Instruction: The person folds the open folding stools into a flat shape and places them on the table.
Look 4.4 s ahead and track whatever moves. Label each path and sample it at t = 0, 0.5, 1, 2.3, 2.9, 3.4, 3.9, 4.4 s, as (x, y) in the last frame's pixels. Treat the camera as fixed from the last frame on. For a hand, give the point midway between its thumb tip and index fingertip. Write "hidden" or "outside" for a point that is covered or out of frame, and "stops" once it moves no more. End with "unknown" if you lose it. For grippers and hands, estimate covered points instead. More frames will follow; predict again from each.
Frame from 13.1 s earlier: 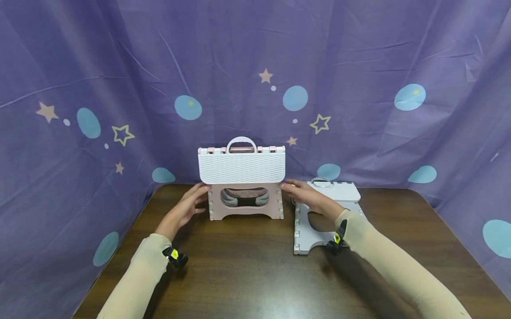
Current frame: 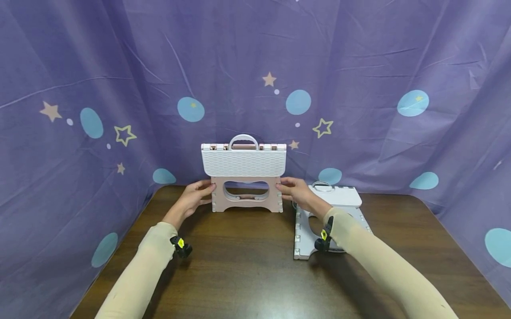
pink and white folding stool: (245, 176) (245, 175) (245, 174) (247, 172) (246, 165) (245, 164) (244, 166) (246, 173)
left hand: (209, 184) (210, 184) (210, 183) (208, 180) (208, 175) (206, 174) (205, 175) (207, 180)
right hand: (271, 184) (270, 183) (270, 182) (272, 178) (274, 173) (273, 172) (273, 175) (273, 180)

